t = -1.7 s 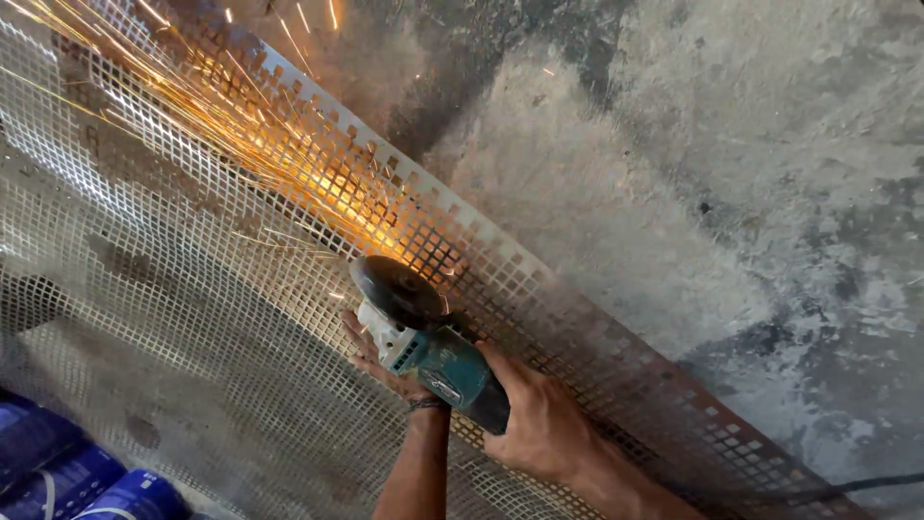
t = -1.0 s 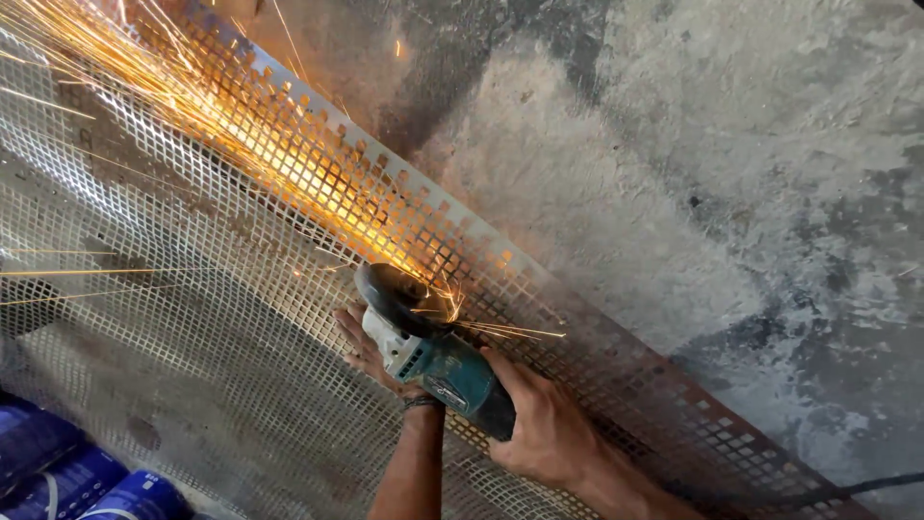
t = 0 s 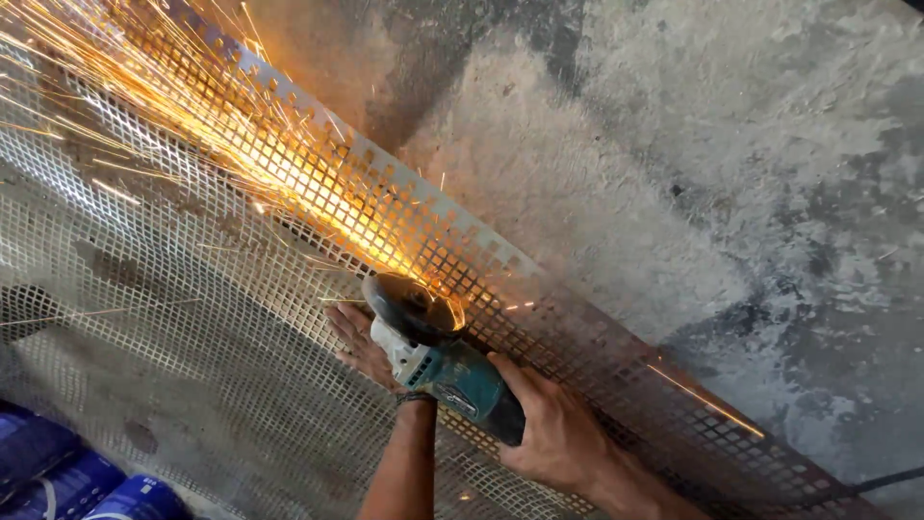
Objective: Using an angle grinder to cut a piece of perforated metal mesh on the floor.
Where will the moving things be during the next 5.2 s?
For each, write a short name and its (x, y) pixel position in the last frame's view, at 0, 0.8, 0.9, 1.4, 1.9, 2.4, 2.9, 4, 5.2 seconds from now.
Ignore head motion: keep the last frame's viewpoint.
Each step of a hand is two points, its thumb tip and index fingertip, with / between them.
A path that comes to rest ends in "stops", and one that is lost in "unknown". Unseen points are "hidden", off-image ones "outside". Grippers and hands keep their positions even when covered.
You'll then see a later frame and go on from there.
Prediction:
teal angle grinder: (439, 367) (453, 375) (456, 378) (473, 397) (477, 402) (459, 356) (455, 346) (465, 363) (478, 379)
left hand: (417, 307)/(346, 309) (401, 308)/(339, 306) (397, 308)/(340, 305) (392, 306)/(347, 294) (451, 352)/(390, 345) (502, 377)/(470, 344) (483, 378)/(461, 345) (483, 377)/(459, 346) (496, 394)/(468, 357)
right hand: (507, 442)/(491, 354) (518, 452)/(504, 365) (520, 456)/(508, 367) (536, 483)/(519, 391) (550, 512)/(528, 408) (519, 442)/(498, 350) (513, 428)/(492, 337) (523, 454)/(496, 354) (534, 462)/(518, 371)

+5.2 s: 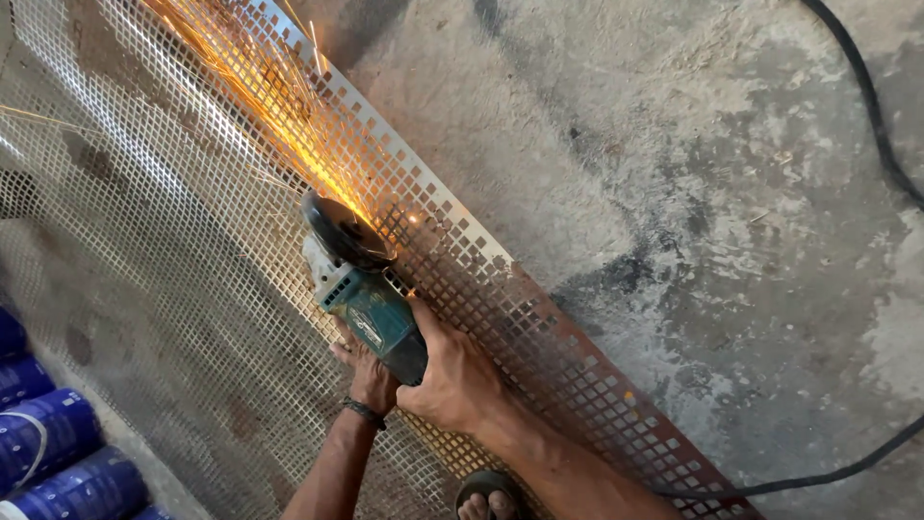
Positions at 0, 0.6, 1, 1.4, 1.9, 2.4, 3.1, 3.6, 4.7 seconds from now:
teal angle grinder: (365, 293) (373, 302) (378, 304) (382, 308) (388, 313) (392, 322) (402, 328) (411, 334) (427, 347)
left hand: (416, 347)/(394, 305) (412, 352)/(391, 314) (401, 348)/(386, 316) (403, 346)/(388, 315) (403, 344)/(391, 311) (400, 342)/(392, 314) (403, 325)/(364, 286) (401, 320)/(354, 280) (397, 313)/(349, 274)
right hand: (402, 381)/(409, 297) (411, 390)/(418, 310) (423, 397)/(423, 308) (427, 401)/(424, 313) (431, 404)/(429, 318) (435, 414)/(435, 329) (444, 421)/(449, 332) (454, 426)/(459, 337) (473, 440)/(468, 349)

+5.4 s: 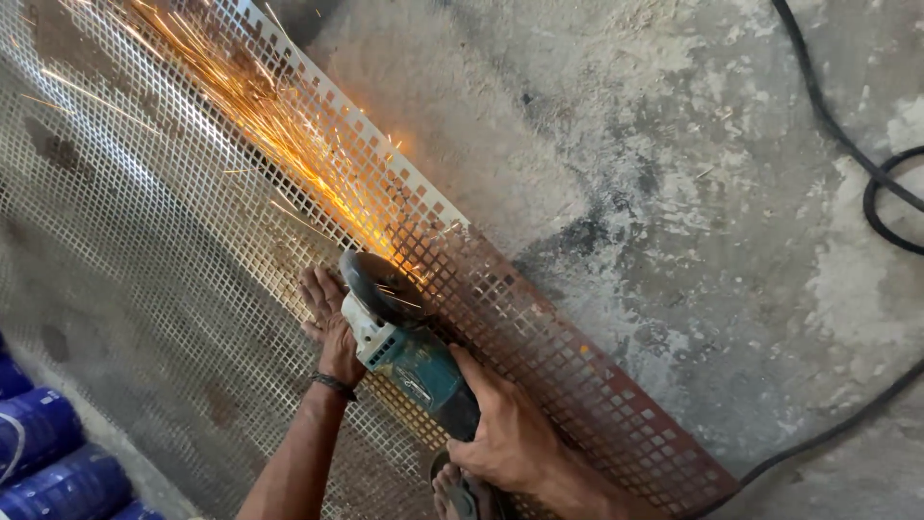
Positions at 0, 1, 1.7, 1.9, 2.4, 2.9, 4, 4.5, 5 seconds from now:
teal angle grinder: (409, 345) (417, 357) (421, 367) (415, 372) (475, 293) (479, 312) (344, 363) (342, 329) (348, 322)
left hand: (376, 308)/(324, 272) (365, 300)/(319, 271) (352, 303)/(313, 270) (344, 309)/(307, 275) (383, 379)/(334, 351) (430, 435)/(364, 384) (477, 425)/(380, 391) (495, 420)/(396, 386) (492, 421)/(400, 388)
right hand: (457, 438)/(450, 345) (464, 450)/(462, 358) (464, 464)/(466, 365) (459, 468)/(459, 371) (545, 408)/(517, 335) (526, 466)/(475, 366) (393, 455)/(378, 356) (398, 409)/(386, 322) (393, 402)/(388, 321)

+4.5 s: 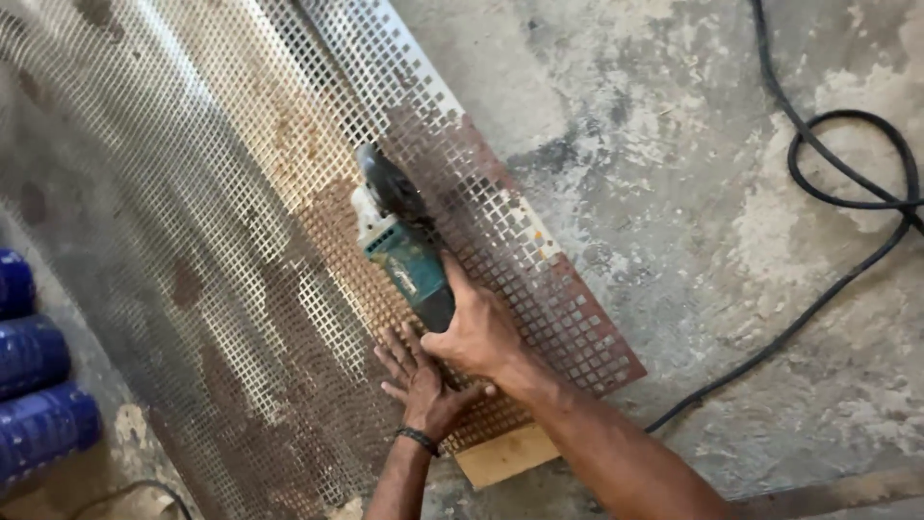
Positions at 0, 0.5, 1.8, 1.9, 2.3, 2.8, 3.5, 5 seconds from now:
teal angle grinder: (403, 243) (411, 238) (430, 248) (432, 249) (433, 249) (436, 252) (442, 262) (466, 288)
left hand: (493, 386)/(404, 329) (487, 388)/(407, 333) (482, 393)/(409, 330) (482, 390)/(409, 330) (481, 388)/(413, 329) (479, 389)/(408, 327) (479, 388)/(405, 324) (467, 389)/(409, 316)
right hand: (433, 335)/(444, 251) (430, 326)/(448, 250) (435, 330)/(466, 266) (438, 333)/(464, 267) (442, 338)/(472, 269) (444, 342)/(474, 272) (464, 358)/(479, 281) (478, 384)/(503, 306)

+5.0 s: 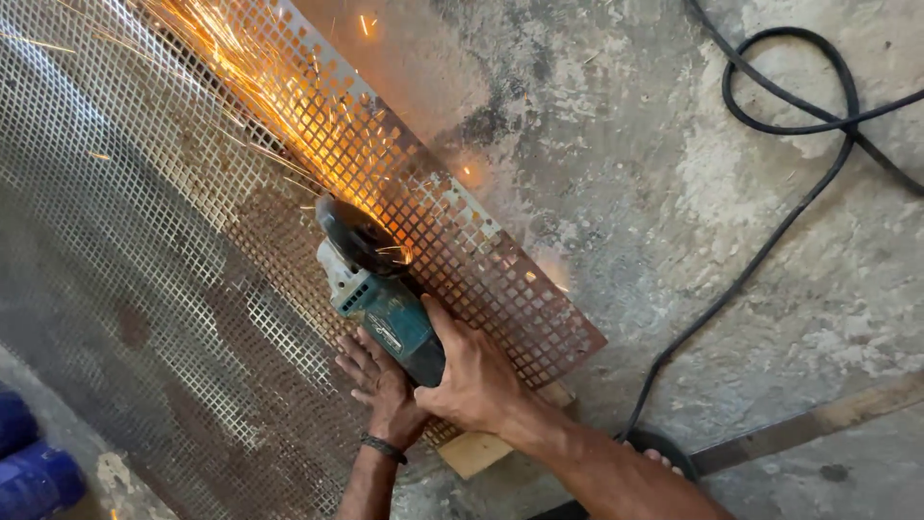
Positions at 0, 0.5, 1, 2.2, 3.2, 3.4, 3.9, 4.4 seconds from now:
teal angle grinder: (380, 293) (385, 298) (391, 307) (408, 325) (387, 356) (393, 356) (375, 335) (363, 316)
left hand: (446, 383)/(362, 334) (445, 378)/(362, 333) (434, 381)/(362, 337) (444, 378)/(359, 340) (438, 367)/(366, 331) (438, 365)/(364, 329) (442, 378)/(344, 330) (441, 387)/(349, 336)
right hand: (425, 385)/(426, 297) (424, 393)/(435, 302) (433, 400)/(438, 310) (450, 416)/(445, 324) (436, 447)/(429, 350) (447, 444)/(435, 351) (429, 424)/(414, 332) (411, 408)/(404, 312)

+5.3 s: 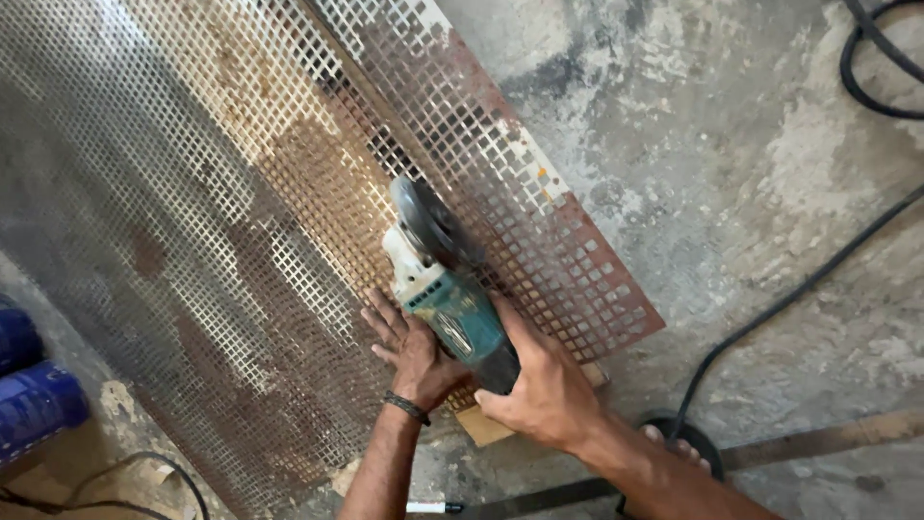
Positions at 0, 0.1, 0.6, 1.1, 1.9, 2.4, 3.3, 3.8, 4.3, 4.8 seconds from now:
teal angle grinder: (452, 292) (464, 304) (471, 302) (470, 303) (480, 307) (486, 317) (488, 329) (495, 337) (500, 347) (504, 358)
left hand: (488, 361)/(398, 291) (486, 358)/(399, 288) (490, 365)/(399, 287) (487, 366)/(399, 286) (485, 362)/(404, 285) (476, 354)/(424, 288) (474, 356)/(422, 289) (478, 361)/(403, 289) (479, 360)/(436, 299) (484, 368)/(394, 289)
right hand: (485, 392)/(492, 296) (494, 400)/(502, 307) (503, 398)/(512, 306) (501, 401)/(515, 305) (509, 406)/(523, 314) (514, 420)/(531, 327) (516, 430)/(531, 337) (520, 440)/(536, 344) (528, 446)/(540, 353) (534, 457)/(545, 360)

